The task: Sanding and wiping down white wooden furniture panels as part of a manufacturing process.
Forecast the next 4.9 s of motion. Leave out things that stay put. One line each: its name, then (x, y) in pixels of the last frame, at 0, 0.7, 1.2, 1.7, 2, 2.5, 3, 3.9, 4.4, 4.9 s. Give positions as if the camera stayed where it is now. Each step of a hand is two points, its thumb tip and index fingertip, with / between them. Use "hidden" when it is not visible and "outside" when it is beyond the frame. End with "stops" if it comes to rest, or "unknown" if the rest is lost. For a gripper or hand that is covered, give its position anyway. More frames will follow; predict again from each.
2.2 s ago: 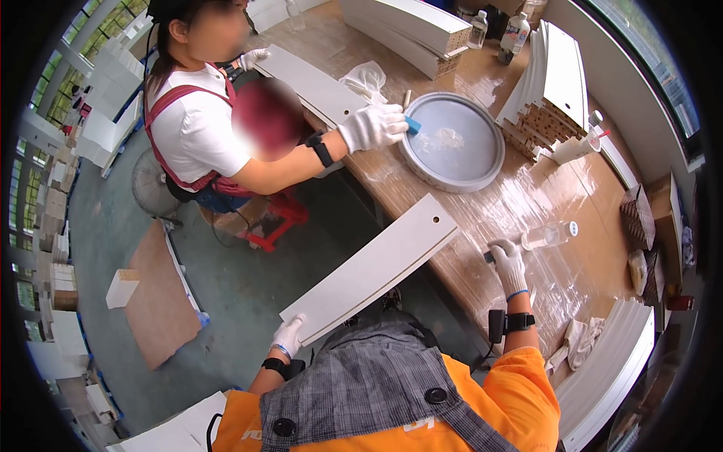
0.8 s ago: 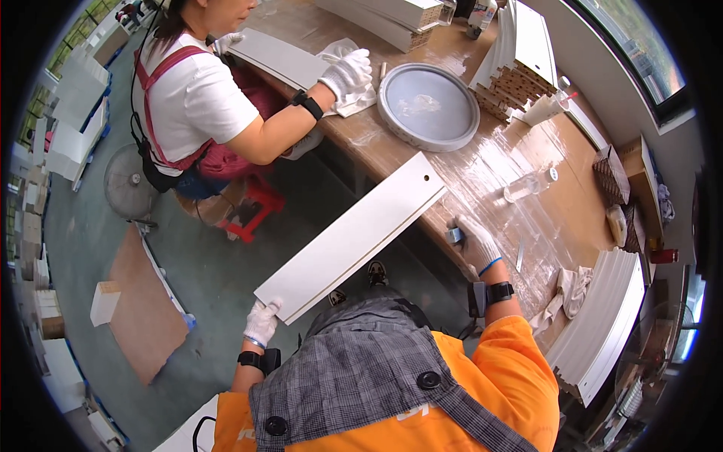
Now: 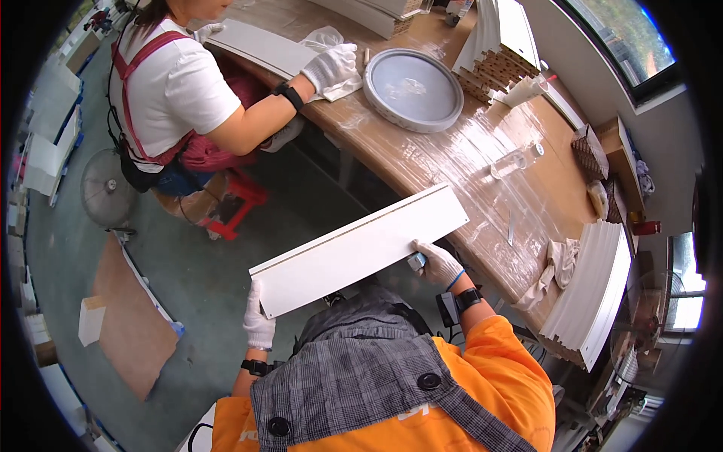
blue sanding block: (417, 262) (418, 255) (431, 196) (468, 164) (463, 161) (444, 161) stops
left hand: (269, 299)/(251, 279) (278, 284)/(282, 277) (280, 290)/(282, 284) (280, 291)/(278, 286) stops
right hand: (416, 240)/(413, 246) (409, 234)/(403, 240) (439, 175)/(419, 178) (481, 153)/(463, 156) (469, 157)/(463, 150) (443, 160)/(440, 146) (440, 160)/(438, 146) (437, 162)/(433, 145) (439, 163)/(436, 146) (441, 162)/(440, 147)

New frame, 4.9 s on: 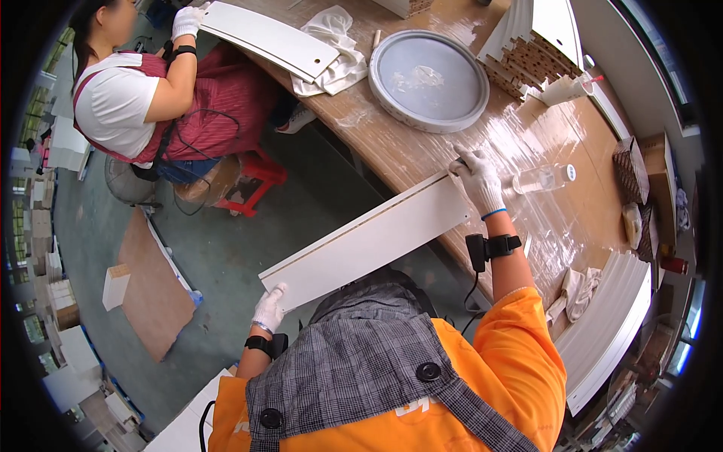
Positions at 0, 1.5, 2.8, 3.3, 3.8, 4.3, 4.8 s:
white grooved wooden panel: (366, 241) (315, 266) (294, 284) (349, 252) (359, 242) (353, 240) (354, 237)
blue sanding block: (459, 165) (300, 219) (214, 284) (306, 192) (361, 154) (406, 127) (439, 107)
left hand: (279, 287)/(280, 281) (260, 289)/(276, 279) (260, 302)/(269, 284) (265, 288)/(276, 283) (267, 280)/(276, 278) stops
right hand: (455, 168)/(456, 149) (305, 203)/(301, 190) (233, 273)/(204, 264) (316, 195)/(310, 175) (435, 140)/(446, 114) (422, 122)/(444, 95) (425, 128)/(439, 99)

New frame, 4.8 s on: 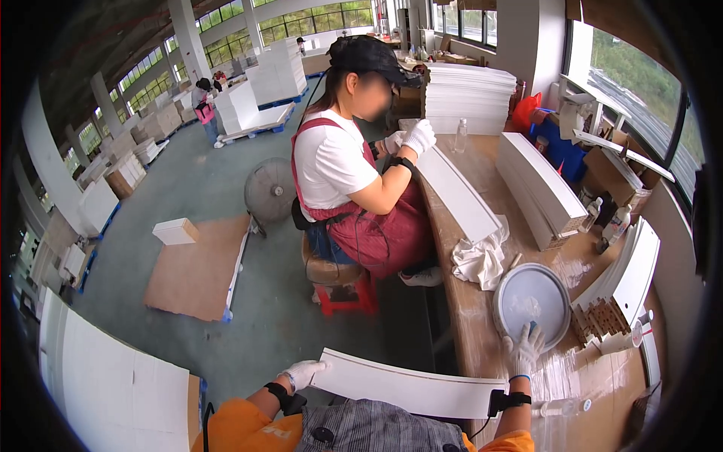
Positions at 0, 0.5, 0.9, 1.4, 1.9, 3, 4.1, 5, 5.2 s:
white grooved wooden panel: (407, 388) (406, 384) (406, 385) (404, 382) (425, 388) hidden hidden hidden hidden
left hand: (326, 364)/(330, 370) (328, 364)/(334, 368) (329, 362)/(335, 368) (324, 349)/(331, 361) (377, 392)/(389, 391) unknown
right hand: (509, 342)/(530, 326) (467, 384)/(470, 386) (425, 415)/(435, 398) (434, 400)/(434, 391) outside/(452, 443) unknown

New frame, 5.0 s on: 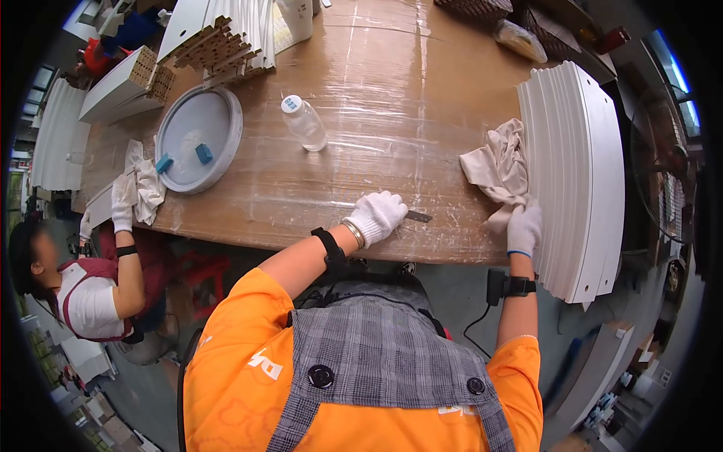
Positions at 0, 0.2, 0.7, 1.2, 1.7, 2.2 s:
thin metal blade: (413, 215) (421, 210) (427, 198) (427, 198) (427, 198) hidden
clear plastic bottle: (305, 124) (305, 124) (310, 130) (466, 213) hidden hidden
left hand: (401, 221)/(396, 213) (399, 206)/(406, 186) (311, 114)/(302, 95) (478, 219)/(472, 199) (547, 250)/(552, 242) (338, 278)/(314, 246)
right hand: (519, 205)/(525, 199) (517, 187)/(522, 179) (516, 207)/(532, 190) (491, 279)/(498, 265) (488, 305)/(489, 294) (442, 280)/(441, 275)

